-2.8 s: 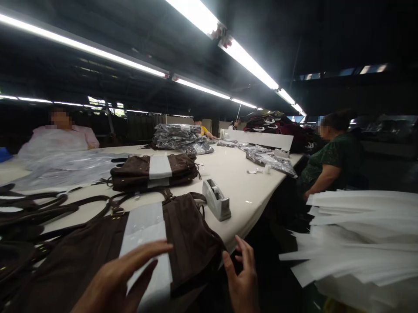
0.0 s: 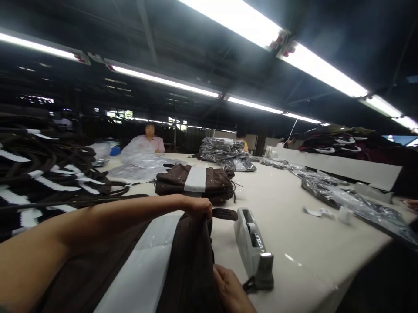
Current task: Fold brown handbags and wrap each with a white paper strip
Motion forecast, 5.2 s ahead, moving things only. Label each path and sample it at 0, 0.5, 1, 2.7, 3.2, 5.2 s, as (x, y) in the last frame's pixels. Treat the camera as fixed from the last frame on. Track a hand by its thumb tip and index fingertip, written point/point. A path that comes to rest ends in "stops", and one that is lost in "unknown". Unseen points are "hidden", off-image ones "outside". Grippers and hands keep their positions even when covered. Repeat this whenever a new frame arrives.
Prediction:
brown handbag with white paper strip: (144, 265) (129, 300) (144, 282) (170, 273) (172, 275) (173, 271)
left hand: (200, 219)/(204, 227) (204, 216)/(205, 220) (206, 219)/(201, 223) (223, 245)/(223, 238) (222, 241)/(219, 235) (233, 241)/(231, 238)
right hand: (206, 269)/(207, 288) (206, 260)/(197, 272) (208, 253)/(203, 262) (231, 287)/(230, 288) (237, 300)/(247, 293) outside

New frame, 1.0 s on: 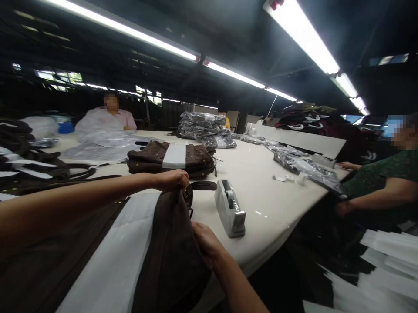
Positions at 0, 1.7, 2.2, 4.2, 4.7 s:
brown handbag with white paper strip: (124, 252) (151, 240) (153, 241) (155, 238) (153, 237)
left hand: (185, 191)/(181, 195) (203, 211)/(203, 206) (202, 208)/(200, 204) (212, 207)/(211, 205) (214, 215)/(208, 213)
right hand: (188, 219)/(184, 227) (209, 241)/(208, 242) (214, 248)/(223, 242) (226, 273)/(213, 269) unknown

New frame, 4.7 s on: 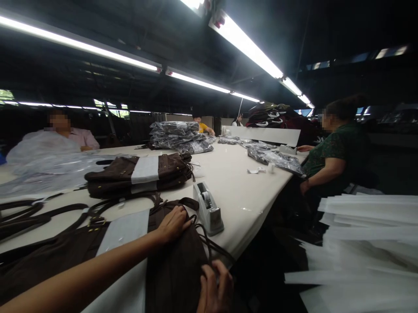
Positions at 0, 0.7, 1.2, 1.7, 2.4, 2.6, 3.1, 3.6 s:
brown handbag with white paper strip: (124, 261) (118, 280) (114, 283) (126, 265) (127, 263) (131, 258) (127, 271) (125, 268)
left hand: (192, 220)/(187, 220) (192, 227)/(187, 216) (191, 221)/(183, 209) (184, 214)/(181, 207) (184, 217)/(180, 206) (184, 212)/(180, 206) (186, 215)/(181, 206) (187, 220)/(187, 210)

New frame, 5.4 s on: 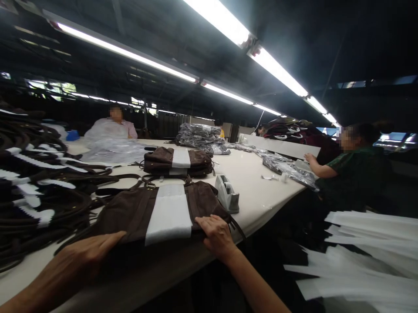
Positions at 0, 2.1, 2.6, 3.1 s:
brown handbag with white paper strip: (167, 213) hidden (176, 120) (182, 154)

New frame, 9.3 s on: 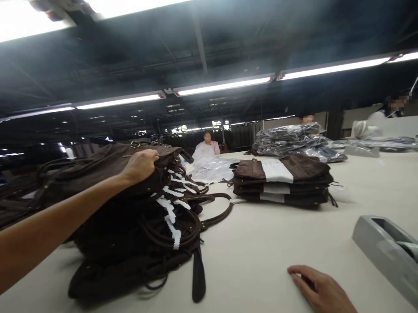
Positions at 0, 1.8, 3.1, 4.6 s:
brown handbag with brass studs: (111, 172) (271, 302) (269, 286) (266, 286)
left hand: (156, 158)/(158, 161) (208, 251)/(203, 248) (201, 267)/(197, 247) (237, 275)/(232, 272)
right hand: (293, 277)/(289, 274) (364, 279)/(362, 271) outside outside

